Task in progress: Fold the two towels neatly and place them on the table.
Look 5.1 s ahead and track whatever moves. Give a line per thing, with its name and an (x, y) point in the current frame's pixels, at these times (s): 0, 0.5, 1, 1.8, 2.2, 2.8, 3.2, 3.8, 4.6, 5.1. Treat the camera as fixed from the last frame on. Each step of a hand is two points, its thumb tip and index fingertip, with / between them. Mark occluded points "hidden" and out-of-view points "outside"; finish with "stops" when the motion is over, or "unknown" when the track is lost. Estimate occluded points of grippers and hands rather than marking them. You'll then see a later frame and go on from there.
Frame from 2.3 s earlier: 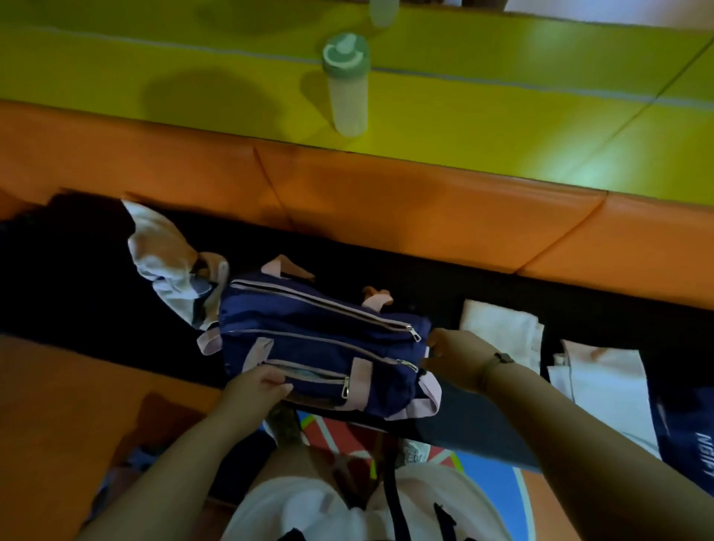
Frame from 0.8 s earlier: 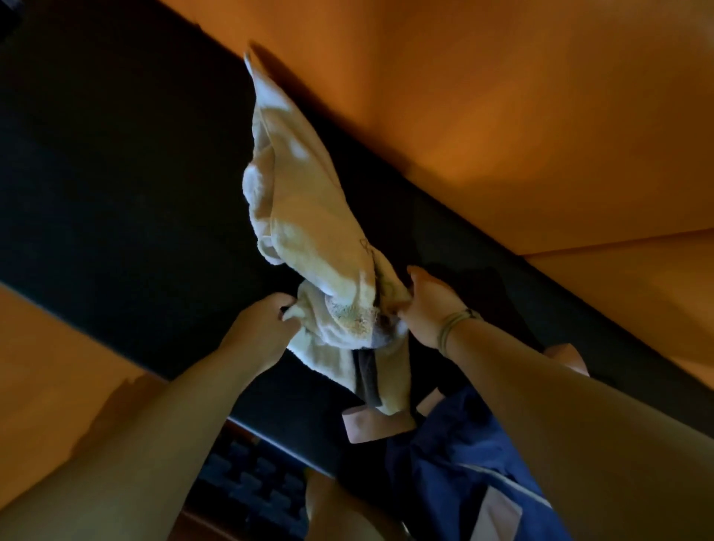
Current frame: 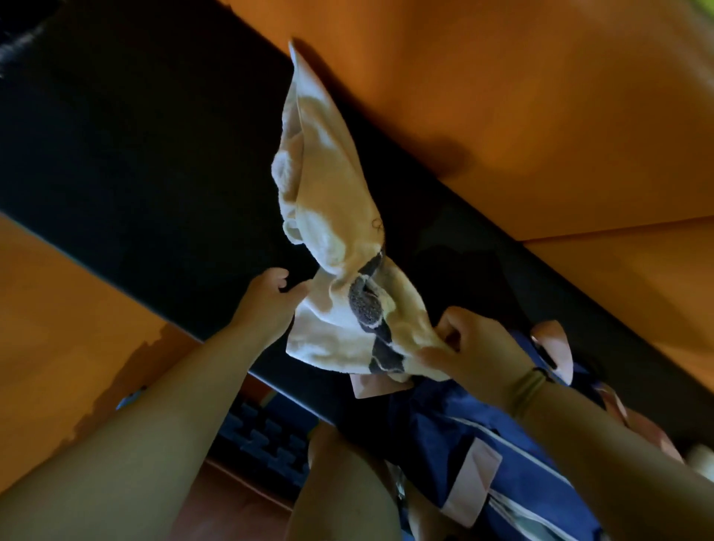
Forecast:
white towel with dark lettered stripe: (344, 251) (341, 241) (351, 276) hidden hidden hidden hidden hidden hidden hidden
left hand: (308, 279)/(287, 270) (324, 276)/(307, 288) (247, 265)/(232, 273) unknown
right hand: (415, 352)/(441, 347) (398, 273)/(396, 262) (475, 246)/(479, 256) unknown

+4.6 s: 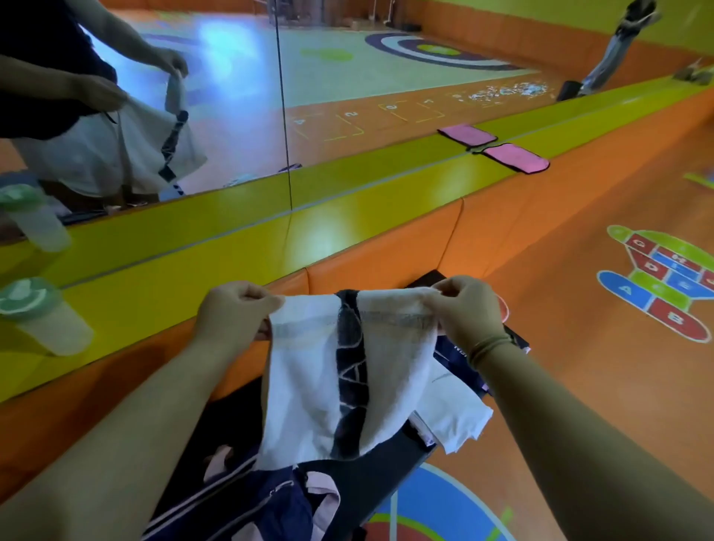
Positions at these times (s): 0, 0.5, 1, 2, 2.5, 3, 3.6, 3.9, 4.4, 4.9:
white towel with dark lettered stripe: (346, 370) (368, 349) (383, 351) (383, 319) (379, 350) (367, 338) (352, 409) (353, 433) (350, 422) (345, 428)
left hand: (278, 299)/(271, 304) (361, 297)/(366, 296) (363, 278)/(371, 274) (334, 278)/(338, 272) (336, 304)/(344, 297) (328, 291)/(337, 277) (315, 459)/(324, 444) (324, 487)/(330, 474) (316, 403)/(314, 393) (311, 398)/(303, 398)
right hand: (427, 292)/(425, 296) (374, 301)/(375, 295) (402, 282)/(396, 272) (438, 283)/(437, 275) (438, 305)/(437, 301) (426, 295)/(421, 292) (407, 435)/(401, 432) (404, 465)/(398, 458) (374, 386)/(374, 385) (367, 388)/(372, 391)

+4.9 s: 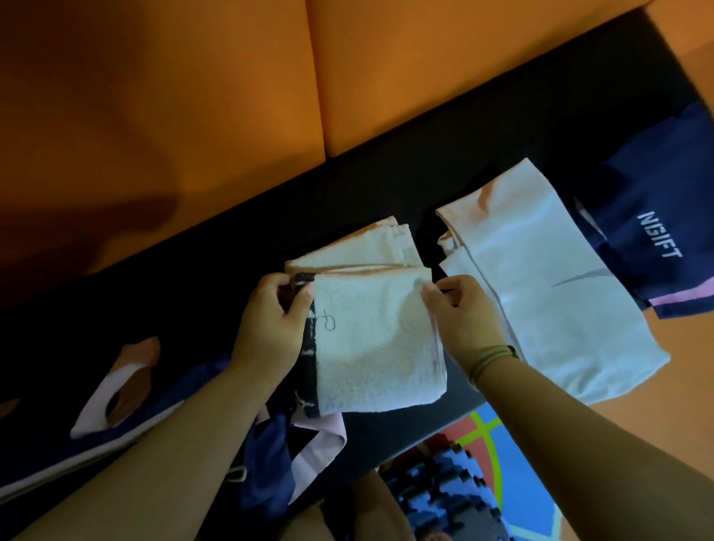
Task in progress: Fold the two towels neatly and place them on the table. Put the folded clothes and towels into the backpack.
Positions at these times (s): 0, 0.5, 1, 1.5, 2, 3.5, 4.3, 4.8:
white towel with dark lettered stripe: (370, 340) (371, 342) (368, 290) (366, 300) (385, 299) stops
folded white sports shirt: (547, 284) (547, 284) (547, 284) (547, 284) (547, 284) (511, 291) (518, 294) (529, 304)
left hand: (308, 285)/(295, 277) (330, 316)/(324, 327) (325, 287)/(319, 297) (336, 322)/(338, 289) (361, 321)/(359, 306) (514, 247)/(489, 237) (526, 252)/(497, 233) (547, 279)/(513, 244)
right hand: (428, 280)/(435, 282) (403, 340)/(428, 349) (414, 286)/(424, 291) (407, 325)/(394, 278) (444, 332)/(441, 311) (574, 315)/(588, 343) (573, 316)/(612, 333) (594, 319)/(634, 326)

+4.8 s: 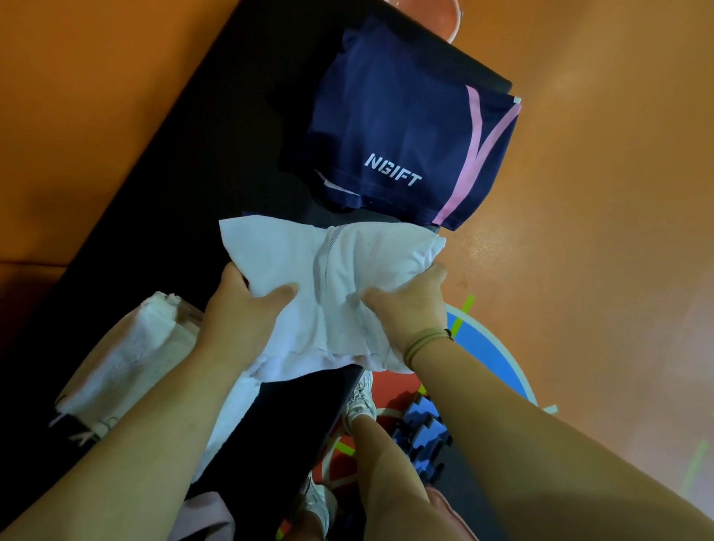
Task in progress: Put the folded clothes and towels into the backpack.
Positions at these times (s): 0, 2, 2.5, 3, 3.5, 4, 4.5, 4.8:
folded white sports shirt: (329, 292) outside outside outside outside outside outside outside
navy duffel bag with pink straps: (203, 521) outside outside outside outside outside outside outside
left hand: (297, 282)/(263, 260) outside unknown
right hand: (366, 286)/(412, 265) outside unknown

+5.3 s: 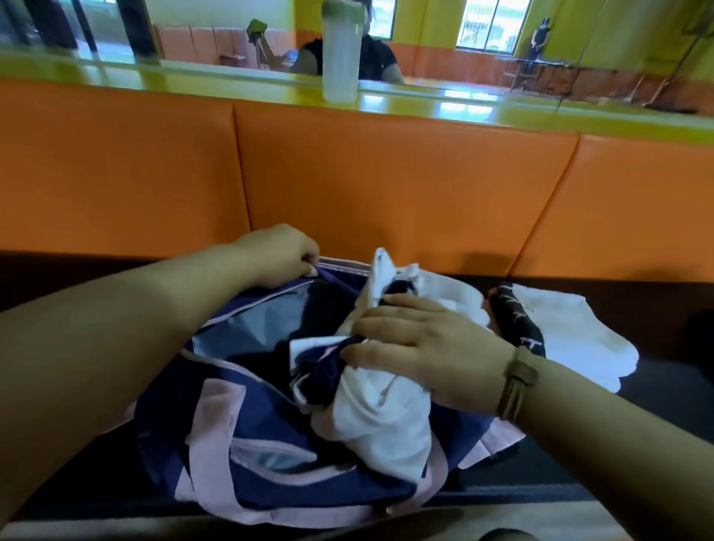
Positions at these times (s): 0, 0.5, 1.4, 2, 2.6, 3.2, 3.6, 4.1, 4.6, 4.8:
folded white sports shirt: (382, 385) (295, 361) (337, 370) (355, 357) (341, 345) (355, 368) (340, 401) (350, 403) (351, 397) (351, 397)
navy duffel bag with pink straps: (292, 390) (309, 383) (323, 389) (328, 393) (342, 401) (336, 402) (332, 408) (330, 396) (328, 404) (332, 406)
left hand: (317, 270)/(314, 273) (324, 242)/(322, 248) (322, 246)/(326, 251) (324, 394)/(312, 378) (303, 447)/(312, 444) (285, 425)/(287, 418) (300, 352)/(318, 323) (268, 381)/(316, 299) (318, 335)/(332, 313) (396, 345)/(389, 332)
right hand: (386, 338)/(344, 339) (337, 361)/(299, 316) (361, 367)/(328, 323) (385, 402)/(365, 339) (371, 358)/(336, 331) (364, 361)/(355, 350) (354, 405)/(343, 400) (353, 409)/(321, 362) (405, 393)/(381, 379) (475, 375)/(467, 367)

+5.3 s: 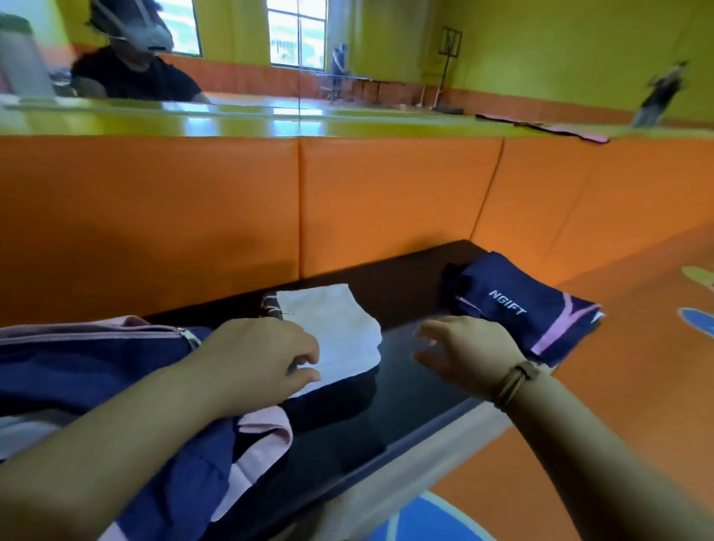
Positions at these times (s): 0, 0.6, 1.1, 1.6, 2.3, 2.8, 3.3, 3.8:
navy NGIFT shorts with pink stripes: (524, 307) (524, 307) (521, 297) (518, 294) (516, 302) (515, 308) (497, 314) (464, 345)
left hand: (328, 368)/(316, 360) (398, 332)/(386, 308) (402, 331)/(389, 312) (402, 332)/(388, 316) (490, 274)/(468, 258) (509, 291)/(484, 278) (479, 302)/(454, 296) (444, 338)/(417, 339)
right hand: (409, 350)/(407, 328) (480, 320)/(506, 273) (501, 308)/(507, 282) (488, 317)/(502, 293) (508, 302)/(535, 293) (511, 305)/(531, 293) (494, 314)/(507, 298) (468, 338)/(469, 319)

